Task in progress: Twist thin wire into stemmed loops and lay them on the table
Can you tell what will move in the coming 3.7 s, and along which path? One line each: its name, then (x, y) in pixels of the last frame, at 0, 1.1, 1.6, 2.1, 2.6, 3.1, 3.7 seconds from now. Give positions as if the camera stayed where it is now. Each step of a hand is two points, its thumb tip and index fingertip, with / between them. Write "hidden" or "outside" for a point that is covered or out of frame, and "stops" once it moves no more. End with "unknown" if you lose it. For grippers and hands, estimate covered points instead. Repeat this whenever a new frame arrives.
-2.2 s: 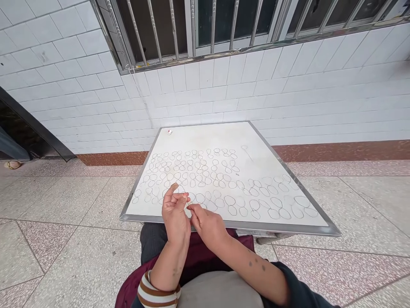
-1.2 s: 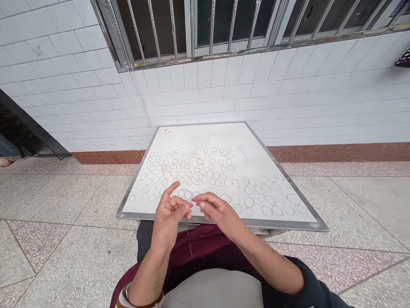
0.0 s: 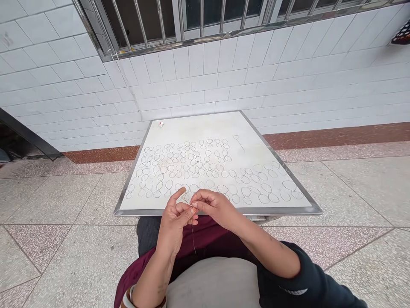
thin wire loop: (191, 210) (196, 199) (189, 192) (191, 193) (195, 192) stops
left hand: (195, 206)/(185, 189) (194, 198)/(183, 179) (190, 197)/(177, 180) (190, 199)/(179, 183) (195, 200)/(183, 183) stops
right hand: (193, 203)/(193, 207) (193, 190)/(193, 195) (191, 191)/(189, 193) (193, 190)/(191, 194) (195, 188)/(194, 191) (195, 187)/(192, 194) (195, 185)/(190, 195)

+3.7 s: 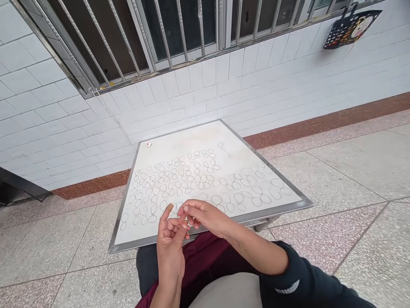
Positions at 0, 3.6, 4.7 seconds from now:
thin wire loop: (184, 216) (225, 150) (225, 150)
thin wire loop: hidden (210, 167) (166, 213)
left hand: (185, 223)/(171, 206) (154, 242)/(148, 235) (161, 229)/(151, 213)
right hand: (183, 207)/(181, 217) (211, 167)/(211, 168) (178, 222)/(172, 222)

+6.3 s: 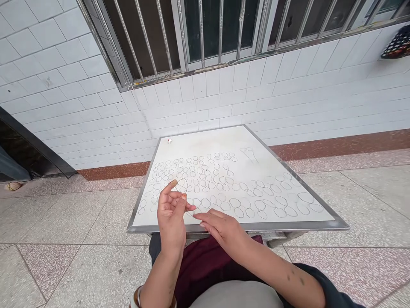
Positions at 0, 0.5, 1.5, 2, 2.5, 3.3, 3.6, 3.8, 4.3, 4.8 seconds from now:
thin wire loop: (183, 192) (181, 190) (185, 191) (186, 197) (189, 197) (186, 198) (185, 204) (183, 208) (178, 207) (185, 210)
left hand: (185, 195)/(176, 182) (182, 194)/(171, 183) (190, 195)/(176, 185) (192, 198)/(177, 184) (195, 199)/(180, 186) (191, 200)/(177, 188) (186, 202)/(174, 190) (186, 204)/(175, 192) (180, 206)/(169, 192) (186, 208)/(175, 193)
right hand: (204, 223)/(193, 220) (207, 220)/(194, 217) (194, 206)/(192, 206) (201, 209)/(195, 215) (197, 209)/(195, 213) (199, 213)/(189, 214) (203, 223)/(197, 226) (205, 227)/(196, 227) (205, 235)/(198, 226) (198, 221)/(193, 223)

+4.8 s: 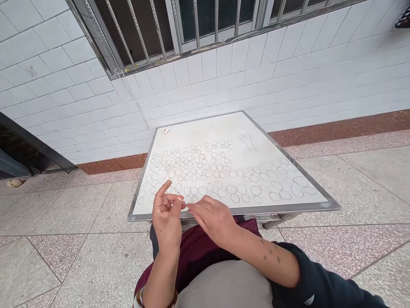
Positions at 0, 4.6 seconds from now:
thin wire loop: (180, 198) (256, 138)
right hand: (193, 208)/(189, 210) (231, 151)/(230, 152)

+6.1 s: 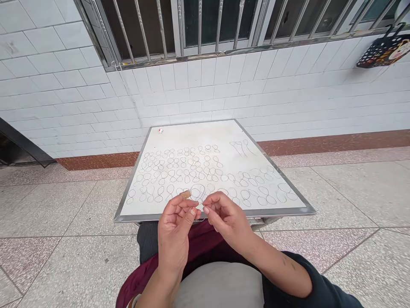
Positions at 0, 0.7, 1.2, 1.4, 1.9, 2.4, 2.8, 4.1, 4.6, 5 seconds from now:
thin wire loop: (198, 195) (198, 201) (192, 202) (195, 206) (199, 217) (198, 206) (196, 205) (189, 204) (186, 207) (189, 215)
left hand: (192, 209)/(187, 195) (189, 207)/(188, 195) (187, 202)/(182, 193) (187, 203)/(183, 194) (194, 208)/(190, 195) (196, 210)/(188, 194) (193, 208)/(186, 195) (188, 206)/(181, 193) (182, 207)/(175, 192) (185, 212)/(182, 196)
right hand: (205, 209)/(204, 209) (208, 207)/(204, 207) (197, 220)/(198, 206) (199, 209)/(199, 209) (202, 206)/(197, 205) (204, 200)/(201, 203) (203, 201)/(201, 205) (192, 219)/(192, 215) (204, 212)/(195, 216) (216, 222)/(204, 219)

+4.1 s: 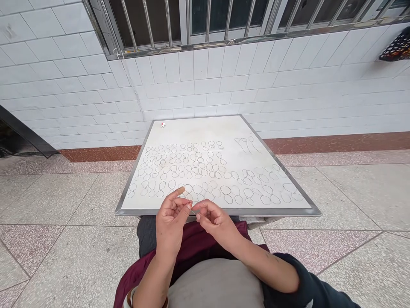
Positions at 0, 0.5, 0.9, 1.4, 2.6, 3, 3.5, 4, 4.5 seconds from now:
thin wire loop: (192, 201) (188, 204) (191, 212) (192, 209) (193, 197) (192, 198) (190, 197) (191, 192) (187, 195)
left hand: (190, 204)/(183, 190) (184, 204)/(177, 188) (187, 209)/(184, 193) (191, 210)/(188, 192) (192, 200)/(187, 189) (193, 202)/(186, 191) (192, 202)/(184, 189) (193, 197)/(184, 184) (187, 197)/(175, 182)
right hand: (194, 216)/(194, 213) (206, 210)/(197, 213) (218, 220)/(206, 216) (206, 217)/(195, 212) (202, 210)/(193, 206) (201, 213)/(193, 210) (201, 210)/(194, 212) (200, 205)/(193, 207) (198, 208)/(194, 211)

